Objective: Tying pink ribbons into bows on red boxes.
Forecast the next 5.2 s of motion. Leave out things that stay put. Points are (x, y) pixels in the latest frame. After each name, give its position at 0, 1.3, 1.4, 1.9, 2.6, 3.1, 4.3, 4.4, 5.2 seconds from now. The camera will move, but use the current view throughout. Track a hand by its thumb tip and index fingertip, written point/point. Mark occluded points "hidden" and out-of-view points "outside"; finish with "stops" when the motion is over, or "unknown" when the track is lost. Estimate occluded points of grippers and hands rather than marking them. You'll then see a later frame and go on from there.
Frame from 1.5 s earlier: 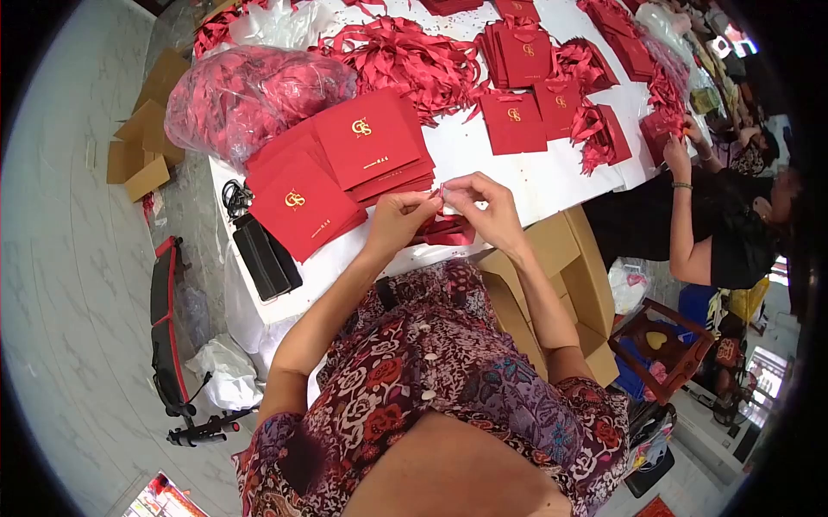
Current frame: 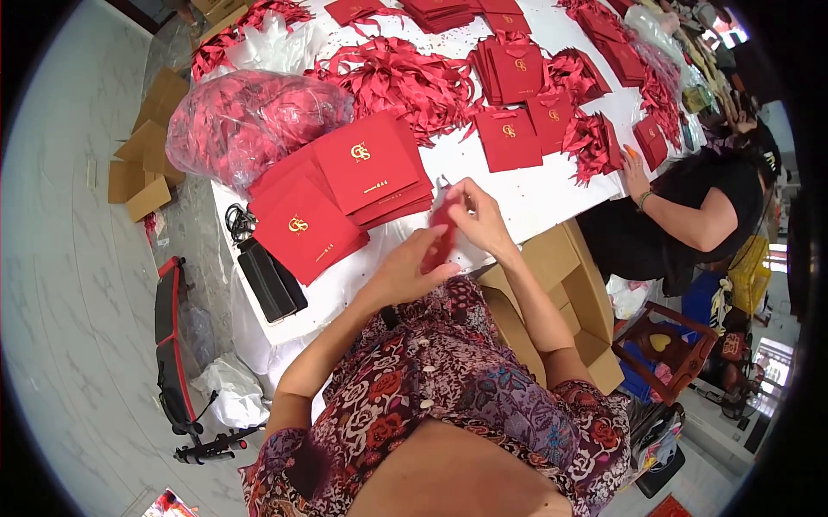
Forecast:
red paper gift bag with gold logo: (440, 235) (437, 262) (437, 264) (432, 267) (430, 259) (425, 266) (393, 264) (388, 265) (398, 272)
pink satin ribbon: hidden (431, 150) (439, 155) (480, 223) (451, 240) (433, 234) (419, 229) (418, 227) (404, 226)
left hand: (445, 263)/(441, 227) (430, 236)/(425, 230) (430, 236)/(424, 230) (424, 232)/(423, 228) (427, 233)/(427, 228) (424, 238)/(425, 232) (384, 222)/(373, 217) (377, 223)/(365, 218) (392, 237)/(381, 225)
right hand: (450, 205)/(451, 199) (450, 165)/(452, 164) (464, 175)/(466, 173) (528, 207)/(534, 208) (441, 236)/(448, 232) (440, 231)/(443, 224) (453, 247)/(456, 245) (454, 238)/(462, 241) (427, 226)/(420, 219)

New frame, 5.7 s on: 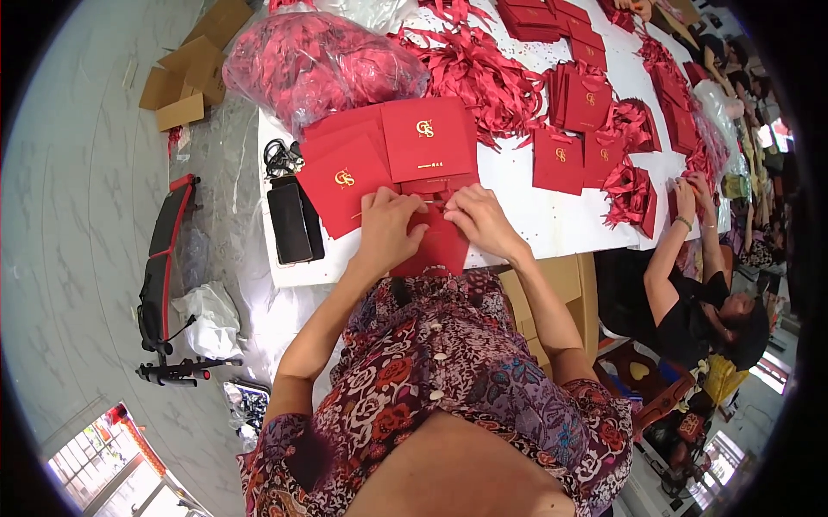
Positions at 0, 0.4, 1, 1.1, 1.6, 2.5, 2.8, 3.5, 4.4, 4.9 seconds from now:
red paper gift bag with gold logo: (433, 242) (444, 241) (430, 238) (428, 236) (429, 239) (444, 250) (449, 248) (452, 241) (474, 247) (504, 197)
pink satin ribbon: (437, 202) (437, 193) (450, 201) (450, 200) (441, 207) (453, 246) (463, 249) (463, 243) (502, 167) (524, 129)
left hand: (421, 226)/(421, 212) (413, 212)/(412, 207) (424, 213)/(426, 206) (425, 212)/(427, 204) (429, 217)/(423, 206) (439, 215)/(431, 208) (438, 212)/(432, 213) (449, 211)/(442, 208) (449, 244)/(450, 204) (482, 193)/(473, 163)
right hand: (449, 216)/(453, 211) (458, 201)/(461, 194) (442, 221)/(449, 218) (442, 221)/(448, 218) (439, 217)/(443, 219) (441, 188)/(435, 193) (473, 177)/(485, 192) (453, 200)/(453, 203) (504, 150)/(498, 150) (522, 208)/(509, 195)

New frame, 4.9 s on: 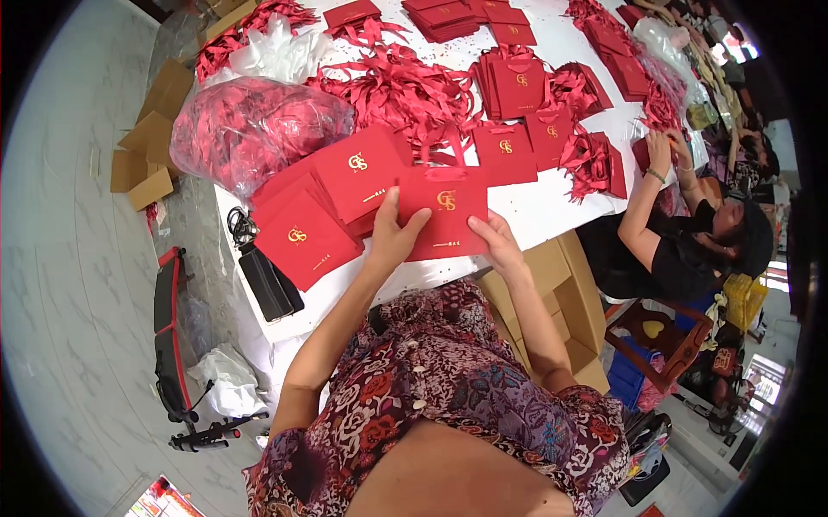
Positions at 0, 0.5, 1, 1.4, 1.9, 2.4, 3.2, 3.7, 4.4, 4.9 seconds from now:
red paper gift bag with gold logo: (442, 213) (530, 143) (510, 162) stops
pink satin ribbon: (446, 140) (521, 113) (508, 126) stops
red paper gift bag with gold logo: (362, 171) (362, 171) (371, 182) (378, 188) (395, 209) (409, 244) (411, 249) (423, 255) (406, 246) (429, 282)
pink satin ribbon: hidden hidden (431, 154) (432, 156) (445, 172) (434, 197) (441, 191) (435, 212) (438, 201) (445, 232)
left hand: (428, 210)/(414, 183) (400, 210)/(393, 179) (393, 225)/(391, 189) (389, 187)/(370, 154) (391, 193)/(384, 178) (402, 216)/(398, 208) (411, 221)/(411, 210) (420, 229)/(420, 218) (426, 240)/(426, 236) (437, 259)/(429, 251)
right hand: (474, 212)/(460, 202) (509, 175)/(516, 150) (436, 161)/(441, 156) (441, 164)/(445, 163) (464, 175)/(466, 178) (420, 212)/(420, 207) (423, 217)/(428, 212) (431, 222)/(436, 217) (434, 231)/(434, 232) (437, 194)/(439, 198)

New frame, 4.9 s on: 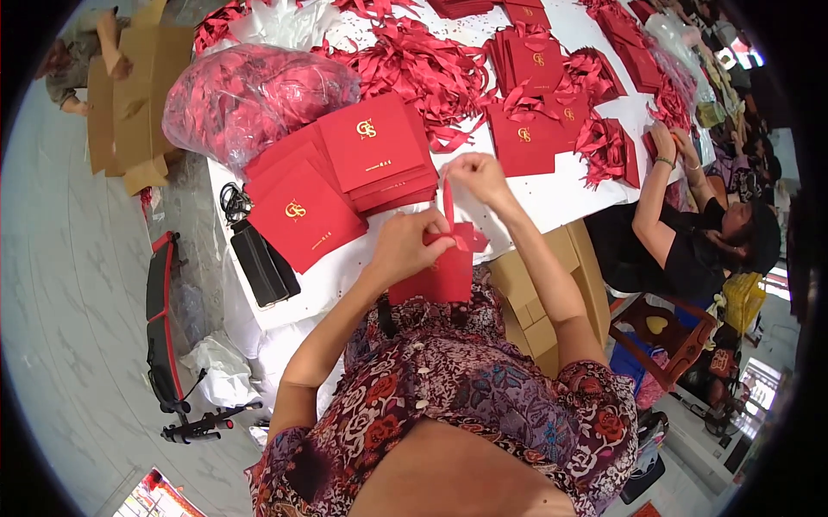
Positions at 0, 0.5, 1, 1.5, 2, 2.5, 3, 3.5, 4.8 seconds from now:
red paper gift bag with gold logo: (435, 265) (411, 259) (405, 265) (413, 259) (415, 260) (422, 252) (427, 252) (430, 254) (421, 266)
pink satin ribbon: (450, 213) (426, 225) (424, 221) (438, 216) (416, 213) (431, 201) (428, 210) (441, 210) (442, 255)
left hand: (443, 241)/(434, 231) (410, 224)/(400, 218) (412, 238)/(403, 232) (414, 228)/(406, 220) (419, 230)/(405, 216) (399, 239)/(398, 227) (397, 238)/(397, 225) (402, 239)/(407, 229) (412, 246)/(407, 241)
right hand: (442, 172)/(443, 177) (448, 229)/(452, 240) (439, 201)/(431, 210) (488, 179)/(477, 178) (424, 224)/(417, 217) (440, 214)/(435, 208) (417, 235)/(422, 231) (415, 235)/(422, 233) (411, 229)/(410, 232)

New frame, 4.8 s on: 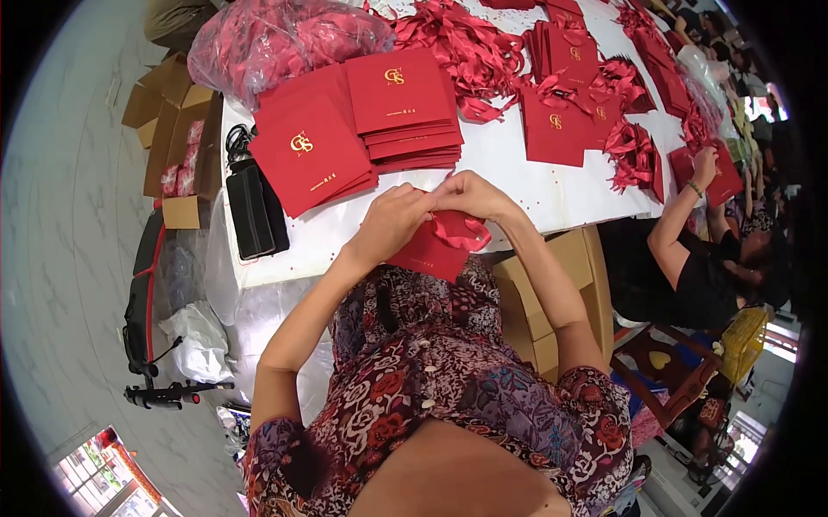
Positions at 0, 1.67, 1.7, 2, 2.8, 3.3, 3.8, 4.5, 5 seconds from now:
red paper gift bag with gold logo: (436, 242) (451, 242) (450, 240) (442, 223) (428, 232) (431, 235) (431, 238) (432, 237) (435, 249)
pink satin ribbon: (462, 234) (462, 214) (463, 212) (472, 201) (468, 179) (464, 183) (447, 177) stops
pink satin ribbon: hidden hidden hidden (479, 110) (480, 109) (495, 139) (486, 218) (482, 215) (470, 223)
left hand: (431, 216)/(426, 208) (442, 217)/(444, 193) (441, 216)/(441, 188) (418, 236)/(409, 192) (428, 266)/(444, 227) (443, 226)/(445, 192) (437, 213)/(429, 198) (434, 210)/(435, 198) (436, 218)/(439, 207)
right hand: (432, 201)/(429, 206) (466, 160)/(461, 168) (468, 157)/(463, 165) (475, 148)/(469, 154) (483, 111)/(493, 128) (532, 139)/(534, 143) (456, 208)/(460, 203) (449, 213)/(461, 215) (449, 217)/(459, 214)

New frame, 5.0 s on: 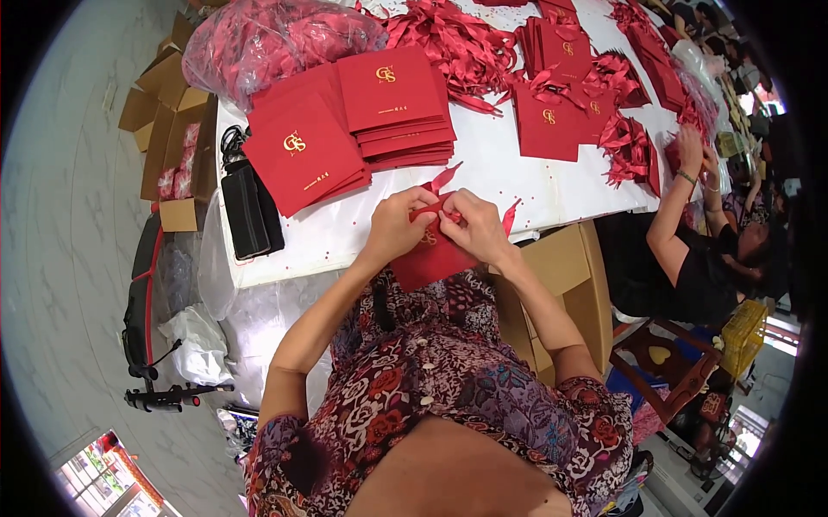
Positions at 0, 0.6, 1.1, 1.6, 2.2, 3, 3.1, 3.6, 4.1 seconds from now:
red paper gift bag with gold logo: (431, 247) (408, 227) (418, 228) (418, 225) (433, 216) (432, 222) (433, 223) (441, 227) (446, 225)
pink satin ribbon: (464, 220) (455, 226) (438, 199) (439, 228) (450, 199) (463, 183) stops
left hand: (431, 216)/(433, 204) (433, 212)/(437, 209) (434, 207)/(427, 202) (428, 189)/(422, 183) (416, 223)/(421, 223) (413, 210)/(406, 189) (414, 209)/(408, 188) (412, 200)/(412, 190) (418, 199)/(416, 190)
right hand: (443, 215)/(453, 211) (446, 208)/(445, 212) (461, 171)/(461, 173) (431, 220)/(433, 218) (475, 179)/(477, 176) (430, 199)/(433, 193) (430, 198)/(435, 194) stops

